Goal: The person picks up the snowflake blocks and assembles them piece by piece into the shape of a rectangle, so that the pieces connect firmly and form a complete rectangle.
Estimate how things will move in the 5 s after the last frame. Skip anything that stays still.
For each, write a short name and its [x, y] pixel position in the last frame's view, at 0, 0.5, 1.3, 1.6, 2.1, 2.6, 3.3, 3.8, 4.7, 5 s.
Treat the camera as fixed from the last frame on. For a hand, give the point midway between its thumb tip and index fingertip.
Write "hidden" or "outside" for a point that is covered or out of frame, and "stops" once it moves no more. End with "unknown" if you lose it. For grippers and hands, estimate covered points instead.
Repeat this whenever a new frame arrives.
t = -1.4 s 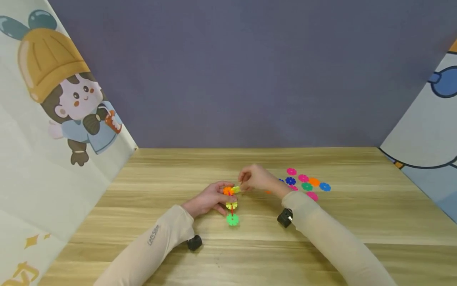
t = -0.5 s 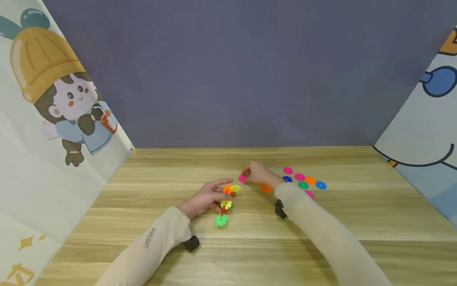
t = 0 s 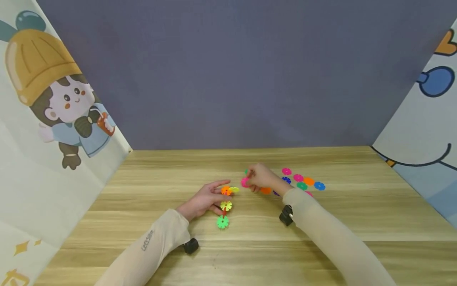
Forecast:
multicolored snowflake block chain: [226, 206] [226, 206] [226, 205] [227, 206] [225, 205] [226, 204] [235, 205] stops
pink snowflake block: [245, 182] [247, 188] [244, 188] [243, 188] [241, 190] [240, 190] [237, 184] stops
right hand: [249, 184] [250, 187] [248, 188] [247, 187] [245, 190] [243, 188] [241, 183] [251, 171] stops

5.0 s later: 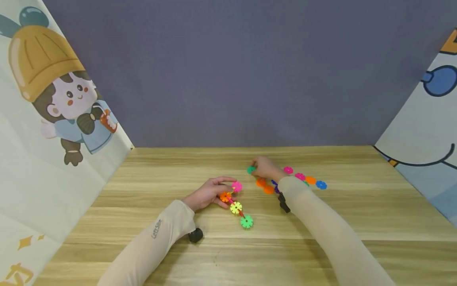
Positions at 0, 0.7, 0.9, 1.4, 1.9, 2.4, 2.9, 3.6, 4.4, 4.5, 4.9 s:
teal snowflake block: [251, 170] [249, 178] [247, 182] [244, 183] [243, 183] [241, 181] [241, 182] [241, 185] [237, 181] stops
right hand: [253, 172] [253, 177] [251, 181] [248, 184] [246, 184] [246, 182] [246, 185] [244, 188] [259, 177] [260, 178] [261, 185]

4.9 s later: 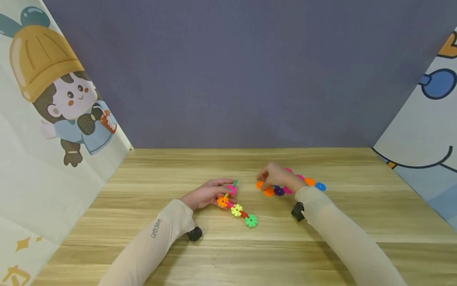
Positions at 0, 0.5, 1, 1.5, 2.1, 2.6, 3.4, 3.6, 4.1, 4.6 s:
multicolored snowflake block chain: [236, 210] [238, 208] [238, 209] [238, 212] [237, 214] [237, 214] [235, 216] stops
pink snowflake block: [232, 190] [229, 188] [230, 191] [228, 192] [228, 195] stops
orange snowflake block: [260, 185] [260, 184] [257, 180] [250, 180] [243, 178] [237, 177] [236, 181] stops
right hand: [261, 186] [263, 186] [259, 180] [253, 178] [245, 176] [239, 175] [237, 178] stops

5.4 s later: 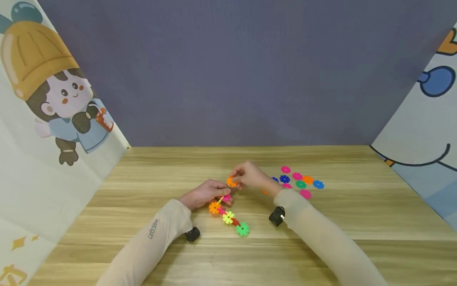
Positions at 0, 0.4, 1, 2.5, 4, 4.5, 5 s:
multicolored snowflake block chain: [228, 217] [229, 215] [231, 213] [228, 221] [223, 220] stops
orange snowflake block: [265, 192] [265, 192] [265, 192] [264, 192] [242, 184] [240, 184] [238, 185]
left hand: [234, 195] [234, 191] [230, 179] [234, 187] [235, 190] stops
right hand: [234, 181] [236, 179] [257, 182] [269, 193] [245, 185] [243, 185] [242, 186]

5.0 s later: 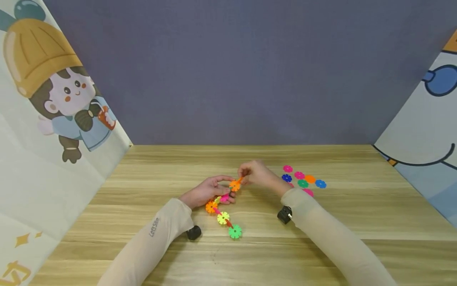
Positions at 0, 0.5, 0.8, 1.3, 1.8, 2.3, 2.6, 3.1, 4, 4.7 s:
purple snowflake block: [280, 188] [280, 188] [280, 188] [280, 188] [279, 186] [276, 186] [268, 185] [255, 178] [247, 175] [244, 172]
left hand: [234, 187] [236, 187] [235, 184] [233, 185] [234, 183] [235, 181] [236, 179] [236, 178] stops
right hand: [243, 182] [246, 183] [256, 180] [277, 184] [281, 187] [278, 189] [271, 186] [257, 176] [248, 171] [246, 171]

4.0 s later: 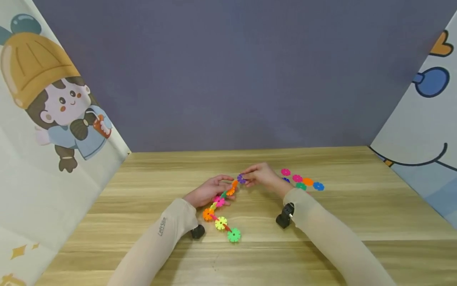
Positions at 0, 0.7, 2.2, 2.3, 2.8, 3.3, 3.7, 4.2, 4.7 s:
multicolored snowflake block chain: [221, 223] [220, 221] [234, 219] [236, 221] [242, 224] stops
pink snowflake block: [219, 201] [218, 199] [221, 200] [222, 202] [226, 206] stops
orange snowflake block: [235, 184] [234, 183] [225, 180] [225, 181] [227, 184] stops
purple snowflake block: [241, 180] [239, 178] [225, 173] [225, 173] [227, 176] stops
dark blue snowflake block: [270, 183] [270, 183] [270, 183] [269, 181] [268, 181] [248, 178] [239, 178] [236, 177] [235, 177]
left hand: [234, 184] [233, 181] [226, 176] [226, 176] [228, 178] stops
right hand: [244, 176] [242, 176] [267, 176] [270, 179] [272, 183] [252, 178] [245, 180] stops

